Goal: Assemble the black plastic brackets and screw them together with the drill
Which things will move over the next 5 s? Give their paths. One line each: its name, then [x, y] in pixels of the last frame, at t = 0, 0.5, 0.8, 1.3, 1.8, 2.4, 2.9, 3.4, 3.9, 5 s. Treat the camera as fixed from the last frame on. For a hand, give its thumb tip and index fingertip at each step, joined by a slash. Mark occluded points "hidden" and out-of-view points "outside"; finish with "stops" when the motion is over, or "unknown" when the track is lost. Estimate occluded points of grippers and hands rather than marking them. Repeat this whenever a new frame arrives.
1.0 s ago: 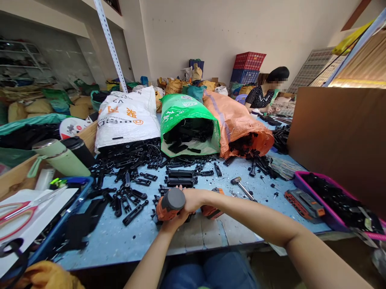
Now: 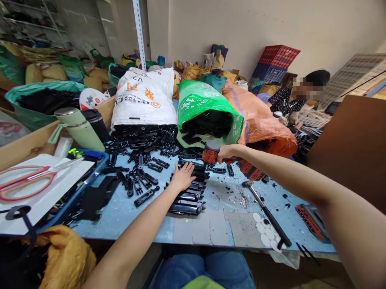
orange and grey cordless drill: [232, 160] [231, 165] [232, 167] [228, 172] [228, 182] hidden hidden [277, 184] stops
right hand: [220, 165]/[219, 163] [223, 174]/[222, 173] [223, 178]/[221, 176] [220, 190]/[217, 187] [218, 203]/[219, 198] unknown

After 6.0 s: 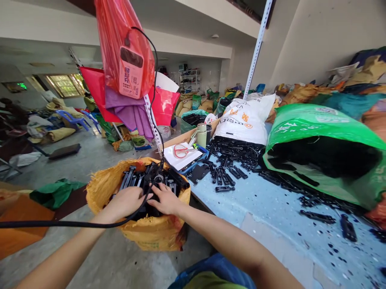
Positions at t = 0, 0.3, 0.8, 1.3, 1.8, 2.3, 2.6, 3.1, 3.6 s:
yellow woven sack: [142, 207] [144, 206] [139, 202] [141, 199] [187, 190] stops
black ball-ended bracket arm: hidden hidden hidden hidden hidden [234, 161] [255, 194] [263, 226] [295, 225]
black bracket base plate: hidden hidden hidden hidden hidden hidden [293, 164] [290, 236] [309, 233]
right hand: [149, 200]/[152, 182] [155, 199]/[150, 187] [172, 201]/[176, 196] [242, 227]/[238, 224] [299, 235]/[294, 240] [289, 167]/[284, 163] [291, 167]/[290, 165] [299, 249]/[290, 228] [312, 242]/[303, 223]

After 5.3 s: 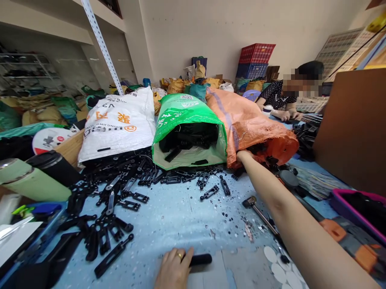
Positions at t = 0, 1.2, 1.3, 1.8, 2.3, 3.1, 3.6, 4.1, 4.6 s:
black bracket base plate: [194, 260] [185, 280] [185, 271] [183, 270] [191, 260] stops
black forked bracket arm: hidden [227, 285] [225, 282] [221, 276] [229, 258] stops
left hand: [181, 263]/[193, 248] [214, 281]/[210, 255] outside/[210, 255] outside/[206, 267] [191, 181]/[193, 174] [172, 136]/[171, 138] [181, 194]/[183, 191] [186, 204]/[186, 200] [165, 274]/[170, 263]
right hand: [231, 159]/[237, 155] outside/[232, 278] outside/[238, 282] outside/[233, 273] [224, 225]/[225, 222] [195, 164]/[202, 159] [209, 177]/[206, 175] [208, 199]/[205, 194] [217, 255]/[214, 251]

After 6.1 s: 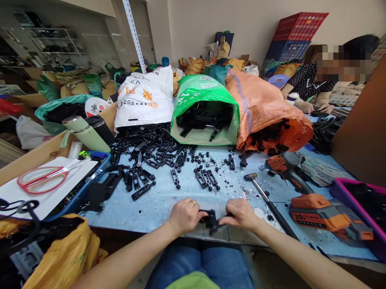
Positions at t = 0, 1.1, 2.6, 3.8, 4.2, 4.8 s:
black bracket base plate: [206, 214] [190, 174] stops
black bracket base plate: hidden hidden [199, 191] [186, 205] stops
black forked bracket arm: hidden hidden hidden [223, 186] [213, 219] [211, 212]
left hand: [207, 215]/[199, 214] [195, 170]/[193, 165] [191, 193]/[195, 182] [205, 202]/[203, 188] [207, 205]/[208, 199] [208, 219]/[203, 203]
right hand: [222, 226]/[229, 218] [189, 146]/[194, 146] [199, 199]/[195, 183] [221, 187]/[219, 186] [217, 223]/[217, 217] [214, 215]/[218, 211]

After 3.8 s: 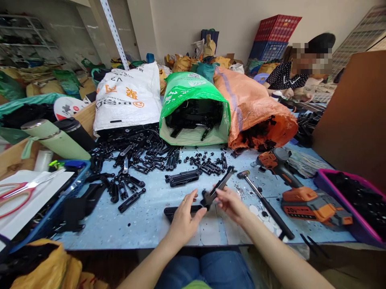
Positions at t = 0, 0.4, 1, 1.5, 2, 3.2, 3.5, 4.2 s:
black ball-ended bracket arm: hidden hidden hidden hidden [191, 220] [191, 220] [191, 220] [200, 221]
black bracket base plate: [181, 211] [182, 211] [180, 212] [182, 211] [198, 207] [199, 208] [198, 207] [207, 209]
black forked bracket arm: [218, 187] [210, 224] [207, 216] [210, 215] [223, 214] [223, 214] [223, 214] [218, 214]
left hand: [201, 207]/[198, 191] [204, 211]/[204, 203] [205, 224]/[198, 207] [209, 227]/[201, 208] [189, 161]/[189, 163] [180, 204]/[182, 207] [183, 209]/[185, 202] [205, 222]/[207, 203]
right hand: [216, 189]/[214, 188] [214, 228]/[214, 221] [211, 220]/[215, 214] [213, 220]/[218, 214] [225, 187]/[225, 185] [219, 207]/[218, 206] [219, 207]/[215, 206] [222, 220]/[214, 204]

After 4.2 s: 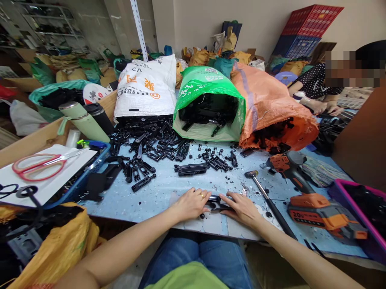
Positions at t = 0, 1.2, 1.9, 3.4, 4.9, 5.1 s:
black bracket base plate: [211, 201] [199, 194] [190, 169] stops
black bracket base plate: hidden hidden hidden [210, 198] [206, 192] [204, 190]
left hand: [209, 212]/[212, 195] [208, 209]/[206, 187] [172, 173]/[170, 163] [198, 188]/[201, 179] [194, 192]/[199, 177] [194, 188]/[196, 179]
right hand: [225, 213]/[219, 197] [205, 164]/[204, 162] [185, 129]/[182, 127] [212, 181]/[204, 175] [199, 196]/[202, 176] [198, 191]/[196, 177]

